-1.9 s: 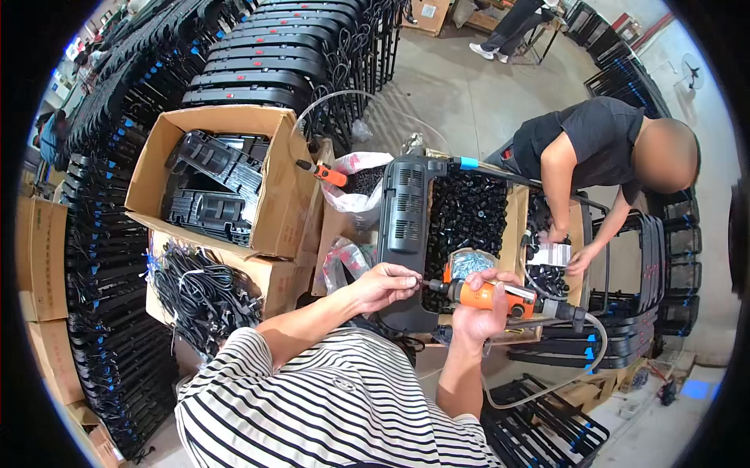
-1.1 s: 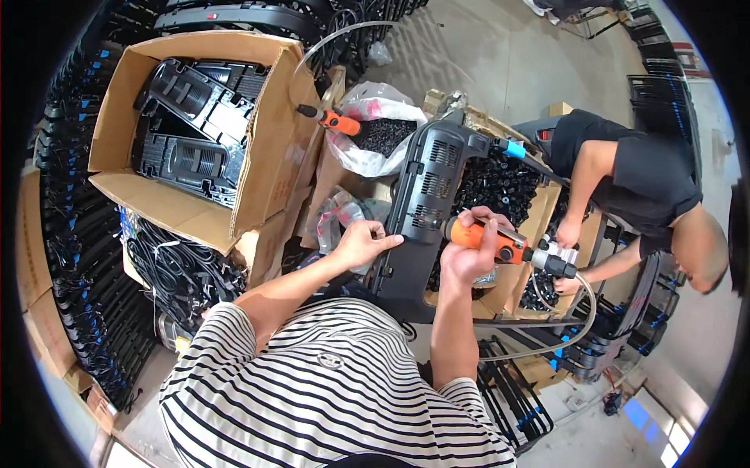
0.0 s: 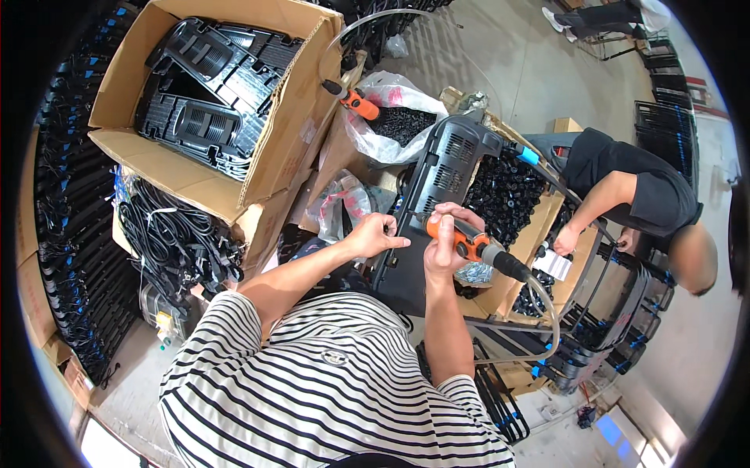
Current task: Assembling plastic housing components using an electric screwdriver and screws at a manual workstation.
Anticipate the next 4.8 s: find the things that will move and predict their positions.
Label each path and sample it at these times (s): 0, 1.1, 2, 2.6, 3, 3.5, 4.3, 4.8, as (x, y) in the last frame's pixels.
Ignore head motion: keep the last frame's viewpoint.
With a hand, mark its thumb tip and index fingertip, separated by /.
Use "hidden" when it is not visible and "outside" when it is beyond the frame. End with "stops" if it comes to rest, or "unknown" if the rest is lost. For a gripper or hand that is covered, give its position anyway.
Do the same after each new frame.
orange pneumatic screwdriver with hose: (466, 241) (485, 318) (473, 391) (465, 360) (454, 353) (456, 350) (452, 398) (453, 393)
left hand: (408, 243)/(386, 239) (403, 252)/(411, 252) (420, 333)/(423, 337) (383, 290)/(362, 293) (367, 297)/(370, 305) (384, 316)/(389, 321) (395, 339)/(399, 339) (394, 335)/(398, 334)
right hand: (447, 219)/(461, 212) (480, 301)/(487, 289) (486, 385)/(483, 374) (460, 344)/(469, 342) (447, 336)/(455, 334) (449, 337)/(457, 334) (456, 393)/(458, 383) (460, 388)/(458, 378)

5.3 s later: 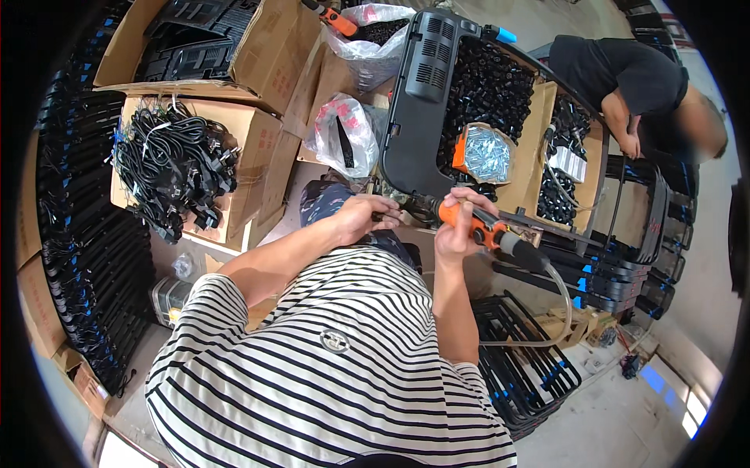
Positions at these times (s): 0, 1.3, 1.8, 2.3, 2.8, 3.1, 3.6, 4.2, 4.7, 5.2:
orange pneumatic screwdriver with hose: (480, 228) (472, 224) (453, 169) (425, 146) (423, 146) (425, 148) (484, 140) (533, 98) (540, 21) (531, 17)
left hand: (391, 198)/(400, 207) (390, 191)/(398, 196) (368, 170)/(378, 175) (359, 169)/(367, 170) (362, 163)/(367, 164) (368, 159)/(373, 161) (393, 137)/(400, 139) (442, 73)/(449, 81) (415, 45)/(423, 53) (410, 35)/(417, 42)
right hand: (468, 205)/(475, 198) (478, 210)/(469, 195) (440, 147)/(446, 139) (397, 133)/(408, 124) (396, 133)/(406, 124) (397, 133)/(404, 124) (478, 126)/(480, 116) (552, 97)/(537, 84) (531, 3)/(533, 6) (517, 2)/(520, 4)

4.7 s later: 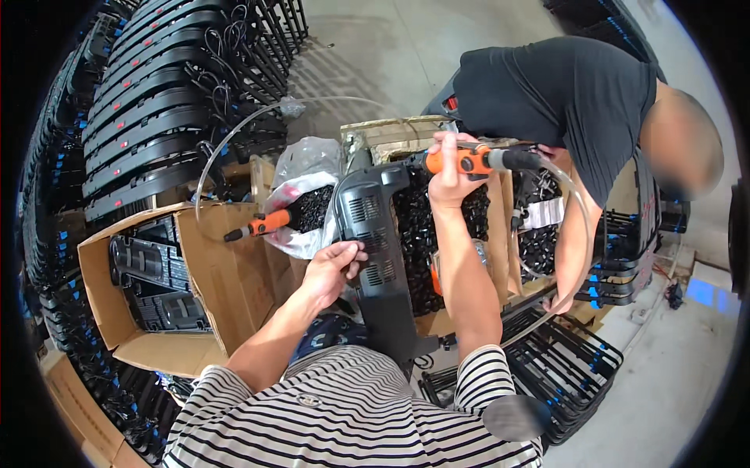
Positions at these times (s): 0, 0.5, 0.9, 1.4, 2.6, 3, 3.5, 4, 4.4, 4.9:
orange pneumatic screwdriver with hose: (469, 161) (455, 152) (447, 147) (465, 167) (406, 158) (398, 154) (416, 218) (421, 229) (406, 223) (381, 220)
left hand: (351, 249)/(363, 247) (341, 237)/(351, 235) (344, 232)/(352, 242) (355, 231)/(363, 231) (314, 261)/(323, 255) (319, 261)/(330, 256) (342, 233)/(352, 230) (348, 235)/(359, 236) (341, 226)/(353, 239) (326, 236)/(340, 243)
right hand: (450, 136)/(454, 135) (432, 134)/(437, 133) (422, 134)/(432, 130) (446, 145)/(449, 140) (379, 142)/(385, 139) (370, 142)/(381, 136) (417, 203)/(402, 192) (424, 213)/(410, 202) (402, 208)/(393, 198) (352, 205)/(361, 194)

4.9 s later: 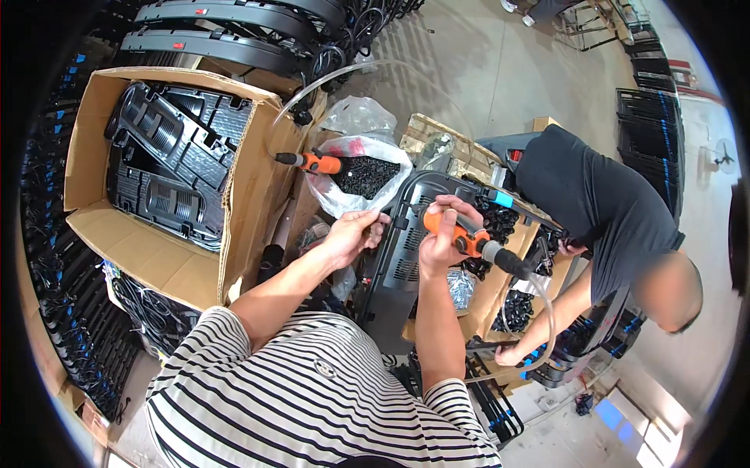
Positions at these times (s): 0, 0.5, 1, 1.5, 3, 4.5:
orange pneumatic screwdriver with hose: (466, 238) (458, 226) (472, 289) (461, 399) (432, 398) (457, 399)
left hand: (377, 210)/(385, 224) (355, 219)/(362, 228) (332, 251)/(333, 260) (327, 269)/(324, 262) (454, 328)/(455, 326) (453, 244)/(460, 240)
right hand: (450, 210)/(460, 205) (434, 203)/(445, 198) (474, 273)/(473, 263) (468, 391)/(468, 385) (432, 388)/(435, 389) (457, 386)/(463, 389)

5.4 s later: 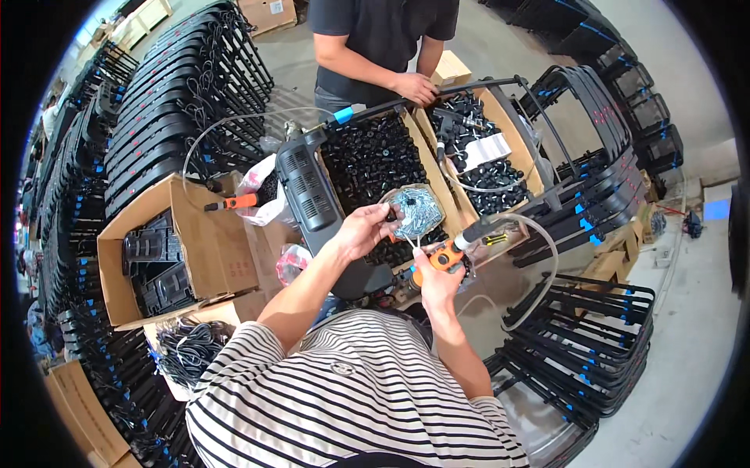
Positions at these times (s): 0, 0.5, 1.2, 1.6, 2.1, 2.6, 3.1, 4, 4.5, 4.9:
orange pneumatic screwdriver with hose: (441, 259) (444, 259) (443, 263) (452, 280) (450, 279) (459, 296) (458, 305) (396, 273) (430, 273) (448, 280)
long silver bolts: (415, 243) (422, 241) (424, 246) (439, 259) (435, 260) (445, 278) (445, 287) (379, 275) hidden hidden
left hand: (387, 205)/(397, 208) (402, 224)/(409, 222) (288, 179)/(281, 182) (289, 179)/(282, 182) (291, 184)/(283, 180) (400, 212)/(406, 204) (429, 234)/(430, 234) (366, 271)/(367, 264) (321, 252)/(316, 251) (324, 260)/(315, 255)
right hand: (418, 251)/(431, 249) (418, 250)/(433, 246) (424, 253)/(437, 249) (439, 266)/(450, 266) (434, 266)/(444, 265) (442, 285)/(452, 285) (442, 293)/(452, 294) (373, 284)/(382, 280) (407, 268)/(416, 266) (431, 272)/(439, 271)

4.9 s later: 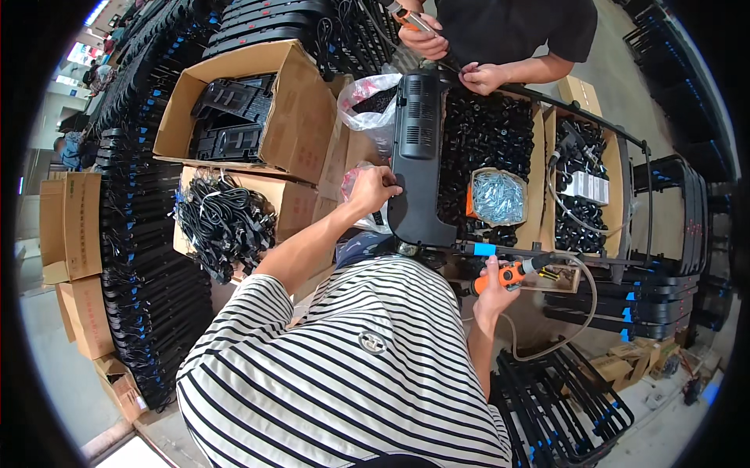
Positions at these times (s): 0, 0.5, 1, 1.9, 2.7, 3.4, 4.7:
orange pneumatic screwdriver with hose: (503, 276) (499, 288) (482, 320) (509, 291) (432, 245) (439, 254) (416, 225)
left hand: (399, 189)/(393, 180) (382, 139)/(382, 129) (398, 121)/(400, 121) (377, 142)/(386, 141) (381, 210)/(391, 213) (384, 214)/(395, 218) (392, 208)/(397, 212)
right hand: (493, 259)/(500, 262) (494, 270)/(497, 272) (480, 305)/(483, 309) (520, 272)/(515, 270) (430, 233)/(447, 217) (437, 245)/(452, 228) (411, 206)/(421, 198)

